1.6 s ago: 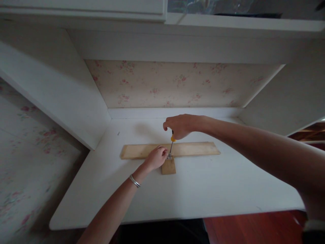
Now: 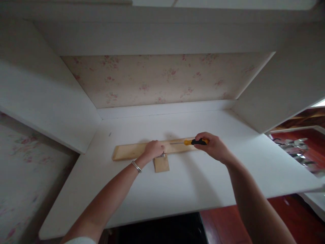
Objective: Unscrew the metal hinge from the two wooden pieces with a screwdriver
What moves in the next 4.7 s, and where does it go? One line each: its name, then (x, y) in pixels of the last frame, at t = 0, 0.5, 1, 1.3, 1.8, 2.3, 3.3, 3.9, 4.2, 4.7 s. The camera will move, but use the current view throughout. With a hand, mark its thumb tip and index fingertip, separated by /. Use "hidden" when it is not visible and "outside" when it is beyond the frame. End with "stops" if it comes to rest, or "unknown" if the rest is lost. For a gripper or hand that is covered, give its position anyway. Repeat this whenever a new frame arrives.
yellow and black screwdriver: (188, 142) (190, 147) (189, 149) (188, 150) (187, 153) (182, 154) (185, 145) (169, 148) (167, 148) (165, 147)
small metal screw: (164, 154) (165, 149) (165, 151) (164, 151) (154, 139) (110, 134) (106, 134) stops
left hand: (162, 147)/(160, 150) (166, 146)/(165, 149) (161, 151)/(161, 155) (163, 150)/(162, 153) (155, 139)/(153, 143) (111, 135)/(110, 137) (127, 153)/(129, 153) (156, 158)/(157, 163) stops
right hand: (196, 145)/(196, 141) (198, 151)/(199, 148) (197, 153)/(199, 150) (196, 153)/(198, 150) (196, 156)/(198, 152) (190, 159)/(193, 154) (196, 135)/(197, 132) (182, 134)/(177, 140) (179, 136)/(174, 142) (172, 135)/(169, 141)

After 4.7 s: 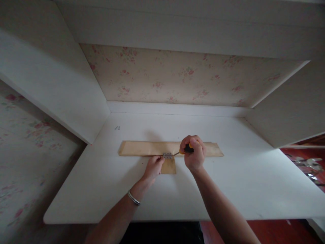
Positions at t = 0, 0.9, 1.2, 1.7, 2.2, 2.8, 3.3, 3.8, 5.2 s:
yellow and black screwdriver: (182, 150) (179, 148) (178, 149) (175, 148) (175, 143) stops
right hand: (192, 139)/(188, 145) (186, 134)/(183, 140) (187, 134)/(183, 140) (178, 132)/(175, 139) (173, 137)/(177, 133) (173, 144)/(171, 134) (168, 137)/(180, 134) (173, 142)/(170, 132) (169, 141)/(174, 132)

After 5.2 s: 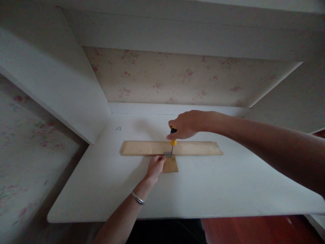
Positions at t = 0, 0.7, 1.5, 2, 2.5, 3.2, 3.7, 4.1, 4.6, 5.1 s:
right hand: (170, 138)/(175, 130) (170, 135)/(177, 128) (172, 136)/(175, 130) (171, 141)/(171, 130) (168, 134)/(172, 128) (168, 135)/(174, 127) (173, 139)/(168, 130) (171, 138)/(168, 130) (169, 139)/(167, 128) (169, 135)/(175, 129)

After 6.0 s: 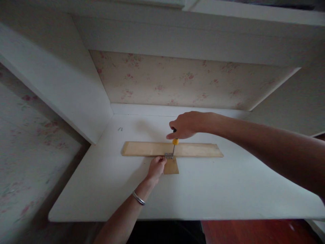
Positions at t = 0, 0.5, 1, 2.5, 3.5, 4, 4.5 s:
right hand: (170, 139)/(176, 132) (168, 134)/(180, 134) (175, 139)/(170, 133) (174, 140)/(167, 131) (175, 138)/(168, 133) (173, 138)/(170, 133) (176, 141)/(171, 136)

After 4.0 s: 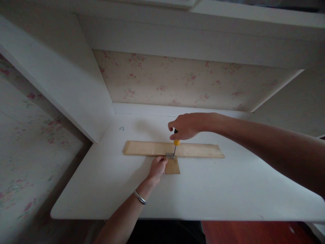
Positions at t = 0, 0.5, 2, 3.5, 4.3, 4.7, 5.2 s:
yellow and black screwdriver: (177, 142) (177, 142) (178, 141) (194, 145) (208, 168) (205, 170) (202, 170)
left hand: (168, 159)/(168, 163) (168, 159)/(167, 163) (168, 159)/(167, 164) (166, 162)/(165, 161) (175, 159)/(176, 159) (180, 156)/(174, 158) (177, 158)/(178, 156)
right hand: (175, 138)/(173, 133) (179, 141)/(173, 136) (176, 136)/(182, 135) (208, 146)/(201, 145) (221, 175)/(218, 169) (218, 177)/(215, 171) (214, 177)/(212, 171)

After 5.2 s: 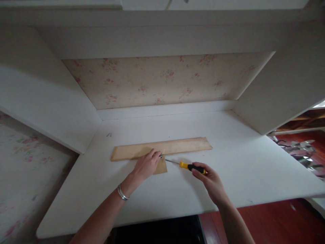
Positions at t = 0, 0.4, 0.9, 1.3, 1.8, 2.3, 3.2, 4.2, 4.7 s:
yellow and black screwdriver: (184, 165) (183, 165) (183, 166) (181, 166) (176, 166) (177, 167) (177, 167) (177, 173) (176, 172)
small square wooden piece: (161, 165) (161, 165) (157, 169) (155, 168) (155, 168) (155, 168) (155, 168) (110, 127) (106, 128)
small metal screw: (161, 156) (154, 152) (144, 147) (137, 144) (108, 143) (109, 135) stops
left hand: (159, 158)/(161, 155) (159, 158)/(161, 158) (163, 154)/(163, 155) (138, 144)/(137, 144) (107, 143)/(107, 143) (108, 136)/(108, 136) (155, 178)/(151, 160) (111, 131)/(107, 127) (109, 129)/(104, 129)
right hand: (195, 170)/(194, 165) (194, 171)/(193, 165) (193, 172)/(192, 166) (191, 171)/(191, 166) (187, 170)/(187, 166) (188, 171)/(188, 167) (187, 168)/(186, 166) (189, 173)/(187, 172) (188, 171)/(186, 171)

